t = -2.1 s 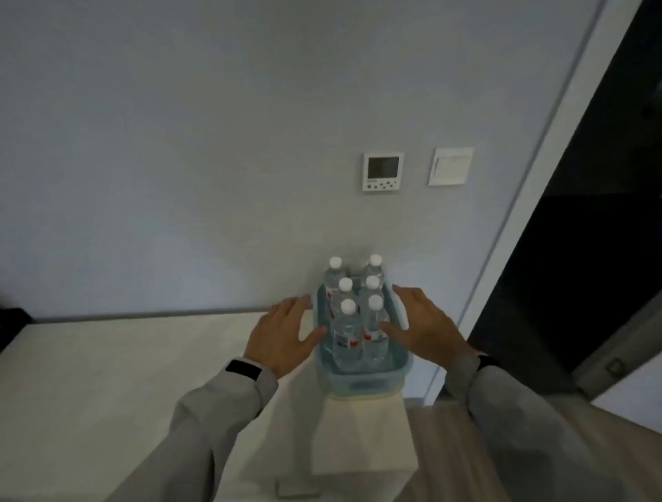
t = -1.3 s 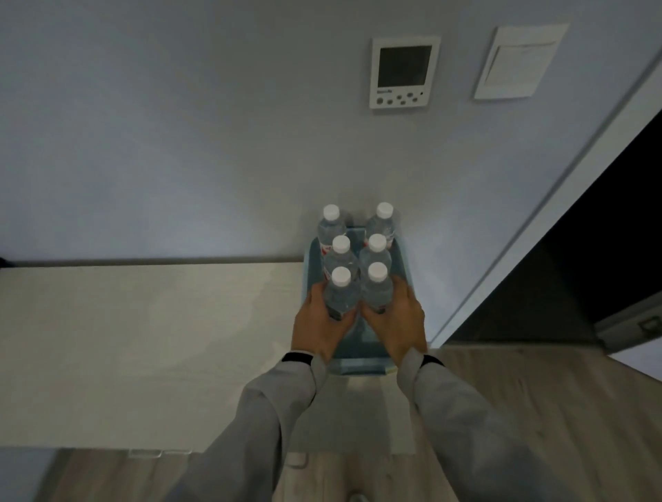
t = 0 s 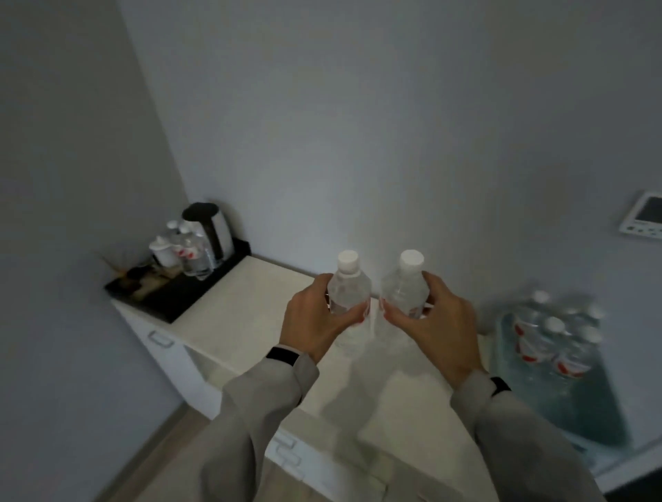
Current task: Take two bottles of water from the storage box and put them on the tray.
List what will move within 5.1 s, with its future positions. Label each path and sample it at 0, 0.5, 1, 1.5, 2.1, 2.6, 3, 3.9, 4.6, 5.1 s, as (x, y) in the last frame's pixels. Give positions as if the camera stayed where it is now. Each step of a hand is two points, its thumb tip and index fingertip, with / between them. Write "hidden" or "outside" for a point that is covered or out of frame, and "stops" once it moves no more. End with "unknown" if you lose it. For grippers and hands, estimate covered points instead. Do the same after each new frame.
clear water bottle with white cap: (350, 300) (130, 276) (84, 220) (76, 209) (127, 239) (141, 240) (145, 243) stops
clear water bottle with white cap: (403, 299) (181, 263) (131, 217) (115, 212) (147, 241) (160, 248) (159, 248) (156, 249) stops
left hand: (369, 306)/(344, 286) (158, 275)/(142, 256) (106, 224)/(93, 213) (97, 216)/(95, 204) (138, 244)/(142, 233) (154, 250)/(153, 234) (153, 252)/(157, 240) (153, 252)/(162, 238) stops
right hand: (384, 308)/(407, 273) (175, 277)/(191, 242) (123, 225)/(141, 202) (115, 220)/(139, 202) (146, 245)/(168, 236) (157, 254)/(176, 246) (156, 255)/(176, 246) (160, 255)/(177, 245) (162, 252)/(178, 242) (162, 249)/(175, 239)

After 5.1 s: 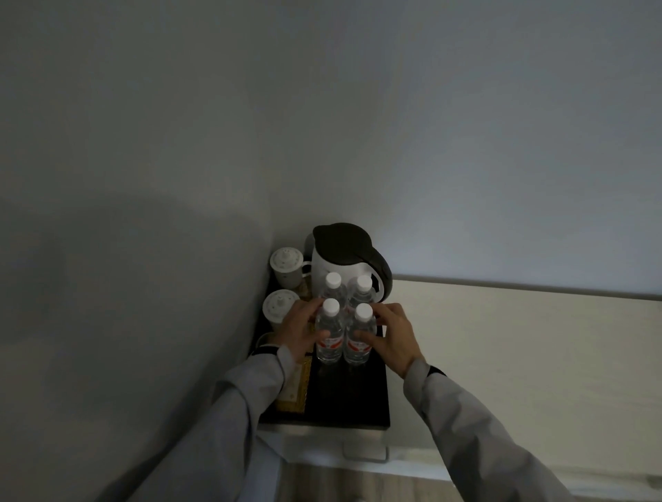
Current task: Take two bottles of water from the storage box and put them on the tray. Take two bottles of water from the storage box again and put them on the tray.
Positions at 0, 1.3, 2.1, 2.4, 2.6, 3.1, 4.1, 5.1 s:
left hand: (329, 332)/(325, 302) (329, 331)/(325, 303) (331, 326)/(325, 303) (331, 326)/(327, 305) (330, 326)/(326, 304) (358, 304)/(350, 276) outside outside
right hand: (357, 332)/(362, 306) (359, 334)/(366, 308) (358, 332)/(364, 307) (358, 332)/(363, 308) (360, 333)/(364, 309) (399, 326)/(411, 294) outside outside

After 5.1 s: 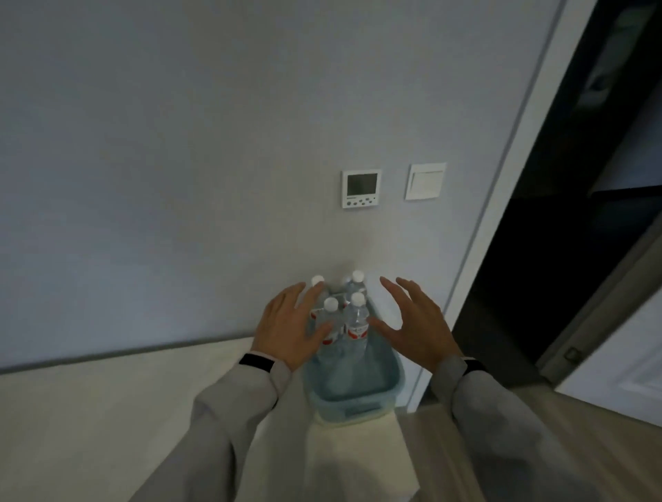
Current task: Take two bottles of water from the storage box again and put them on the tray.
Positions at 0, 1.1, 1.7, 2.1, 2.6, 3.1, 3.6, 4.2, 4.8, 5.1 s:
clear water bottle with white cap: (330, 329) (331, 324) (324, 319) (255, 327) outside outside outside outside outside outside
clear water bottle with white cap: (357, 323) (357, 318) (365, 309) (311, 309) outside outside outside outside outside outside
left hand: (329, 323)/(318, 284) (347, 322)/(328, 306) (339, 318)/(318, 299) (269, 322)/(242, 305) outside outside outside outside outside outside
right hand: (370, 318)/(385, 277) (343, 321)/(358, 298) (353, 311)/(365, 284) (297, 317)/(307, 275) outside outside outside outside outside outside

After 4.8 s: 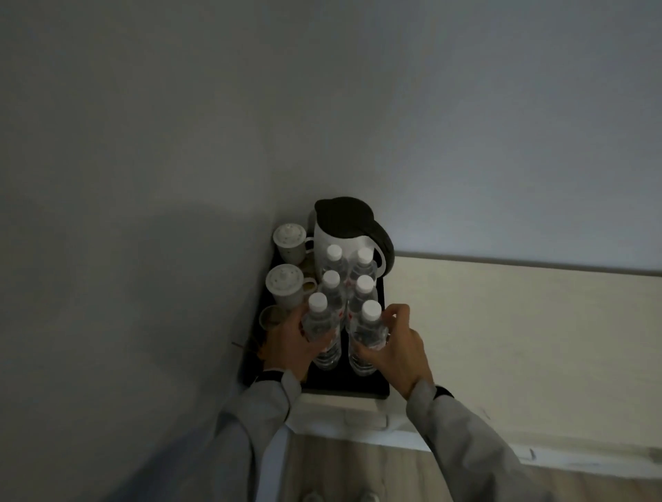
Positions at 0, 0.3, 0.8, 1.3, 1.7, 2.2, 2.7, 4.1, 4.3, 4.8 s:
right hand: (350, 341)/(384, 319) (346, 343)/(377, 324) (347, 344)/(363, 317) (347, 341)/(362, 311) (362, 330)/(364, 310) (362, 334)/(363, 311) (358, 331)/(362, 313) stops

